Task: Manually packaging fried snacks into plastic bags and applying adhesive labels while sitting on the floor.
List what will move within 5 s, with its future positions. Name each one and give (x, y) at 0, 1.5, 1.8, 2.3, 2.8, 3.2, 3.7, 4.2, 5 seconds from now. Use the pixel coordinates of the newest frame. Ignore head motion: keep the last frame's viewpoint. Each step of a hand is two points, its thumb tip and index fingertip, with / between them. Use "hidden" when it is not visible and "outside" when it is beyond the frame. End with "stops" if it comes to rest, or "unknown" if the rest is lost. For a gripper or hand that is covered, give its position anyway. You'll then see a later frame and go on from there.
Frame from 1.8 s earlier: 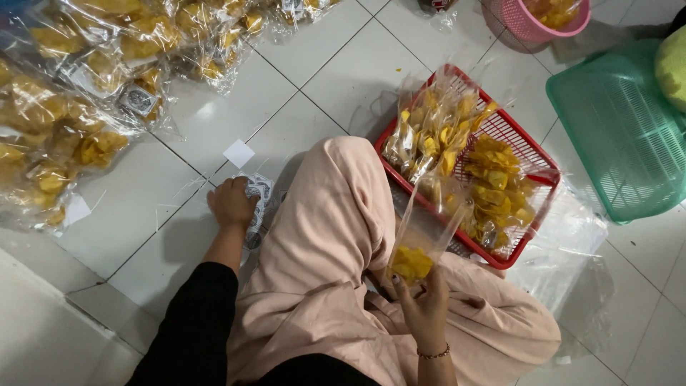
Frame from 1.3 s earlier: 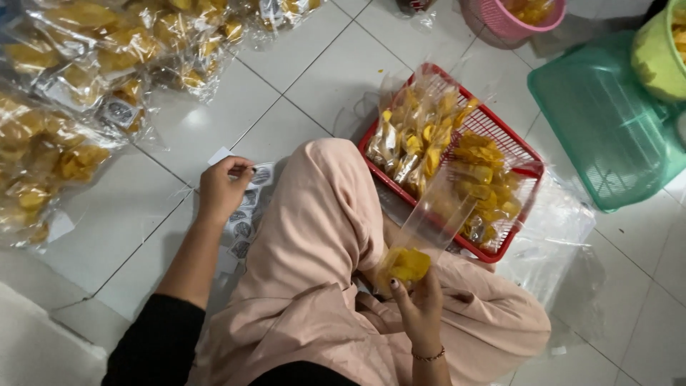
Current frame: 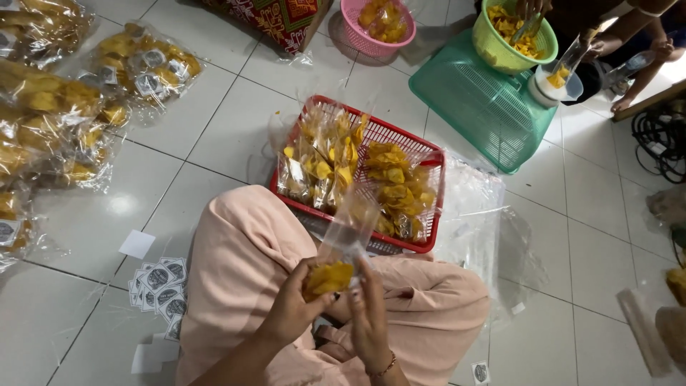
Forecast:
clear plastic bag of yellow chips: (333, 271) (305, 279) (304, 275) (302, 273) (301, 277) (295, 272) (304, 264) (297, 263) (297, 265)
square white label with black logo: (355, 279) (395, 270) (386, 265) (341, 276) (321, 278) (341, 276) (347, 275) (337, 277) (332, 277)
left hand: (331, 300)/(330, 263) (299, 293)/(295, 263) (299, 290)/(293, 256) (285, 283)/(292, 252) (289, 284)/(297, 256) (301, 286)/(271, 232) (291, 281)/(286, 235) (283, 278)/(269, 229) (289, 282)/(276, 239)
right hand: (354, 288)/(354, 257) (415, 276)/(420, 271) (403, 278)/(411, 273) (400, 303)/(365, 265) (351, 306)/(353, 268) (363, 293)/(354, 277) (375, 293)/(367, 272) (365, 284)/(360, 273) (361, 280)/(356, 268)

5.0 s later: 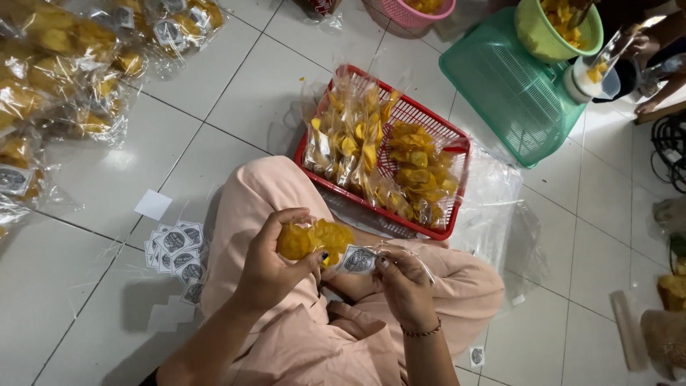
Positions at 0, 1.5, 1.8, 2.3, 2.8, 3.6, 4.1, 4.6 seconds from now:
clear plastic bag of yellow chips: (324, 243) (333, 247) (337, 252) (346, 254) (337, 247) (361, 232) (447, 182) (431, 123)
square white label with black logo: (359, 259) (359, 257) (363, 257) (361, 263) (339, 252) (375, 236) (453, 183) (437, 122)
left hand: (318, 261)/(308, 216) (316, 261)/(318, 224) (321, 266)/(327, 231) (328, 268)/(334, 229) (305, 246)/(308, 217) (331, 225)/(345, 214) (294, 198)/(299, 185) (308, 196)/(310, 187)
right hand: (385, 265)/(381, 251) (378, 272)/(383, 253) (380, 272)/(385, 260) (388, 270)/(389, 259) (435, 278)/(436, 270) (393, 240)/(391, 216) (473, 188)/(467, 175) (453, 120)/(452, 113)

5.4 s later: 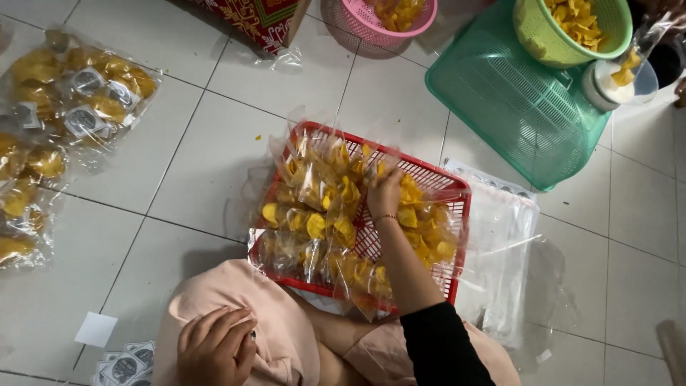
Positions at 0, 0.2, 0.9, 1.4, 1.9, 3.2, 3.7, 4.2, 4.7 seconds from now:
clear plastic bag of yellow chips: hidden hidden (403, 215) (421, 248) outside outside outside outside outside
left hand: (249, 337)/(252, 321) (250, 336)/(253, 322) (251, 332)/(254, 319) (288, 352)/(277, 322) outside/(305, 350) outside outside outside/(130, 367) outside
right hand: (373, 179)/(385, 174) (365, 180)/(376, 168) (427, 200)/(425, 191) (469, 251)/(459, 240) outside outside outside outside outside

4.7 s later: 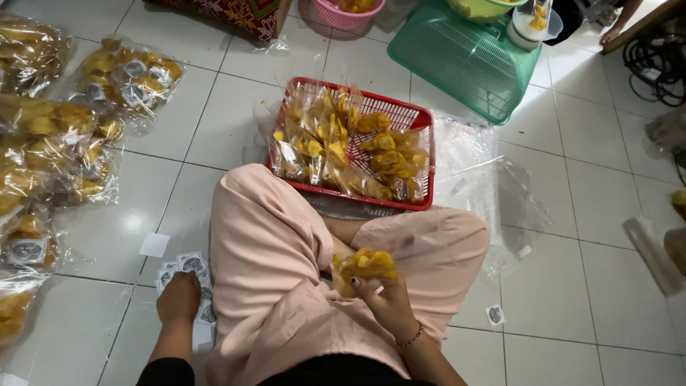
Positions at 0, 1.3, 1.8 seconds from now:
clear plastic bag of yellow chips: (366, 269) (379, 284) (378, 253)
square white label with black logo: (192, 265) (345, 247) (369, 220)
left hand: (193, 281)/(194, 283) (326, 269)/(337, 270) (348, 287)/(342, 235)
right hand: (352, 282)/(351, 269) (378, 305)/(369, 254) (371, 271)/(364, 258)

